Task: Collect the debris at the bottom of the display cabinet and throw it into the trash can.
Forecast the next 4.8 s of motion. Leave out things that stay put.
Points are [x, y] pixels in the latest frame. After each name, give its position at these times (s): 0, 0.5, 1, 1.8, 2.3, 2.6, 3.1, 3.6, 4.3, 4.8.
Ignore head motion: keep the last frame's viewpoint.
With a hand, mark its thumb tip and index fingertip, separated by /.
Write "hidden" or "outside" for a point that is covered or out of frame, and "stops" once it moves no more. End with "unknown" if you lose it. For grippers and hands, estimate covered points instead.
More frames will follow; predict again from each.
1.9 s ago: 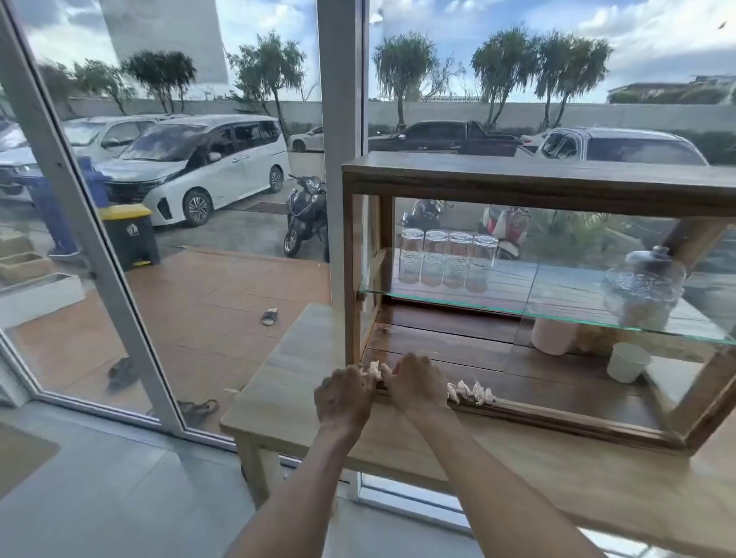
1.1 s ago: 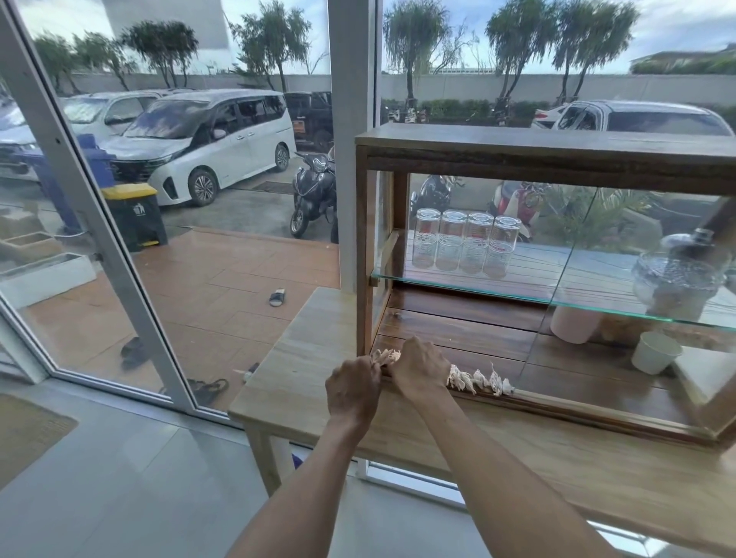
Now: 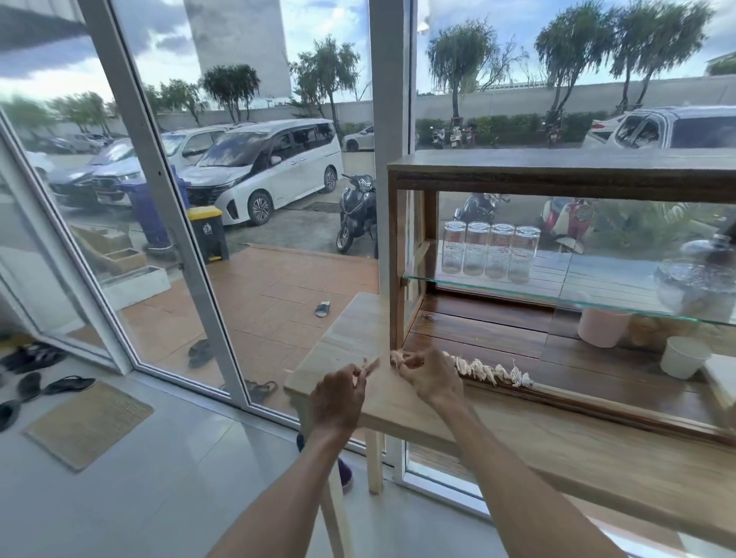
small twisted paper scrap: [369, 368] [304, 403] [222, 512] outside outside stops
crumpled white paper scrap: [398, 359] [317, 391] [253, 500] outside outside stops
crumpled white paper wad: [481, 370] [481, 370] [481, 370] [481, 370] [481, 370] [481, 370] [481, 370] [481, 370] [477, 370] [466, 363]
left hand: [367, 369]/[361, 372] [271, 413]/[265, 424] [176, 504]/[167, 535] outside outside outside [191, 429]/[188, 428] [335, 366]/[331, 368] [444, 368]/[432, 373] [453, 361]/[439, 365]
right hand: [398, 366]/[399, 369] [288, 409]/[296, 406] [207, 513]/[213, 515] outside outside [226, 529]/[233, 522] [234, 422]/[241, 414] [360, 376]/[364, 375] [472, 370]/[475, 377] [452, 360]/[466, 375]

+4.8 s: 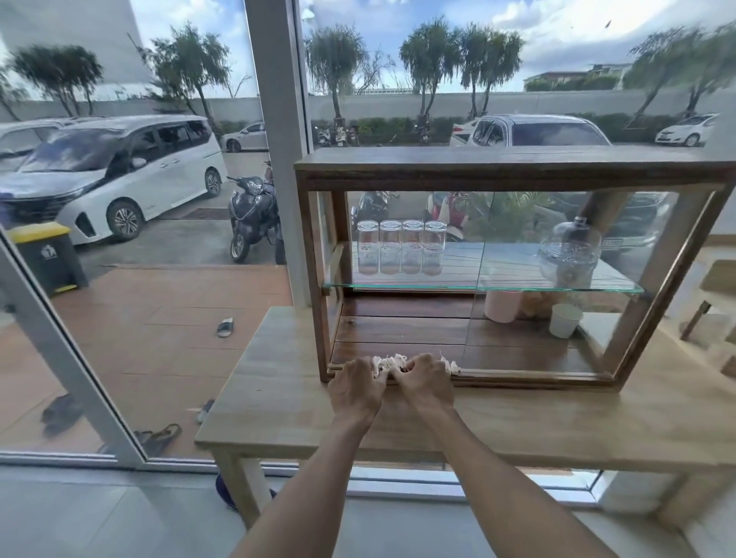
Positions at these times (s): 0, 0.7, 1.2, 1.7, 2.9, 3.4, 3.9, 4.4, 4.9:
crumpled white paper scrap: [379, 366] [376, 364] [341, 372] [247, 419] outside outside outside stops
crumpled white paper wad: [398, 362] [393, 361] [363, 369] [282, 404] outside outside outside stops
left hand: [389, 365]/[375, 372] [372, 368]/[371, 372] [330, 381]/[332, 384] [219, 438]/[222, 442] outside outside outside [122, 526]/[120, 527] [269, 411]/[265, 414]
right hand: [387, 364]/[402, 376] [391, 360]/[398, 367] [353, 369]/[365, 379] [267, 427]/[274, 420] outside outside outside [166, 507]/[168, 498] [311, 405]/[316, 399]

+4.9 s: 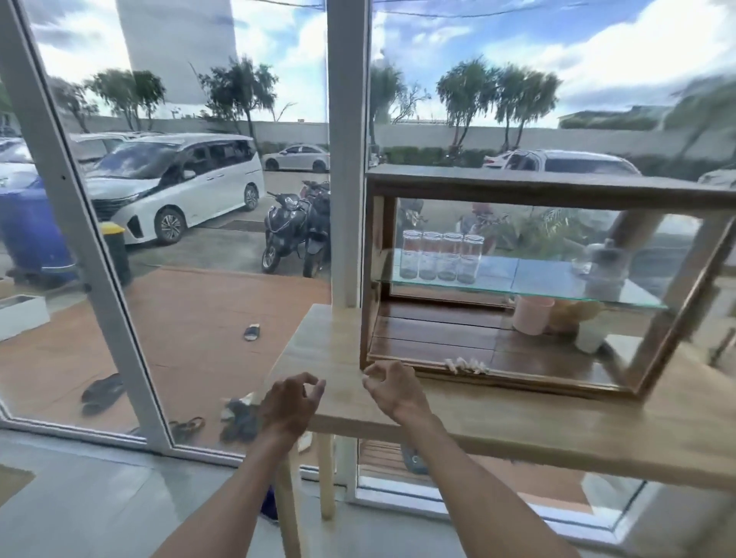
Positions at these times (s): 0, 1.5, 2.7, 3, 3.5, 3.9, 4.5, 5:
crumpled white paper scrap: [457, 365] [468, 357] [452, 354] [419, 361] [288, 403] [180, 521] outside outside
crumpled white paper scrap: [475, 367] [484, 362] [472, 357] [440, 359] [319, 397] [216, 514] outside outside
left hand: [326, 378]/[320, 382] [473, 356]/[462, 363] [450, 356]/[447, 360] [416, 367]/[415, 371] [289, 405]/[286, 412] [182, 521]/[181, 518] outside outside
right hand: [361, 378]/[364, 375] [477, 362]/[486, 369] [473, 361]/[476, 368] [440, 365]/[442, 371] [315, 395]/[323, 398] [219, 512]/[227, 519] outside outside

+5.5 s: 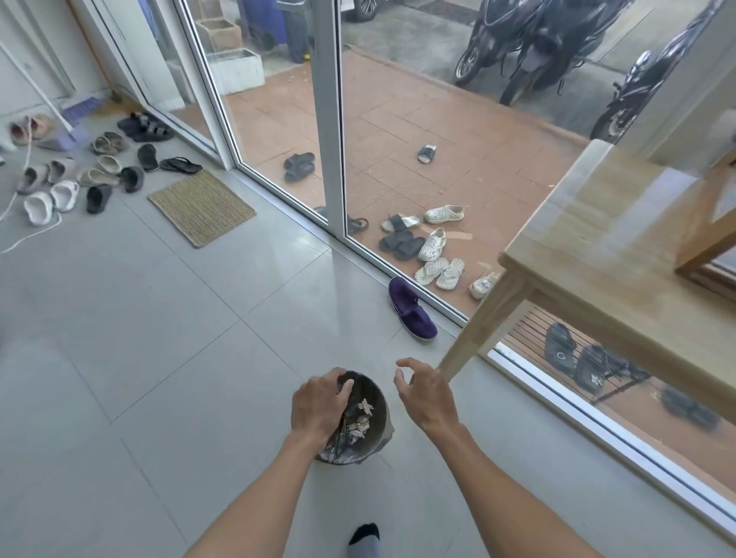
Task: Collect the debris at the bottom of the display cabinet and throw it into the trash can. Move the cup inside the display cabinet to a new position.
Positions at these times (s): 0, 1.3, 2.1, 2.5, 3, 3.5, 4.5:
left hand: [352, 377]/[347, 368] outside outside outside outside outside outside
right hand: [399, 369]/[397, 361] outside outside unknown

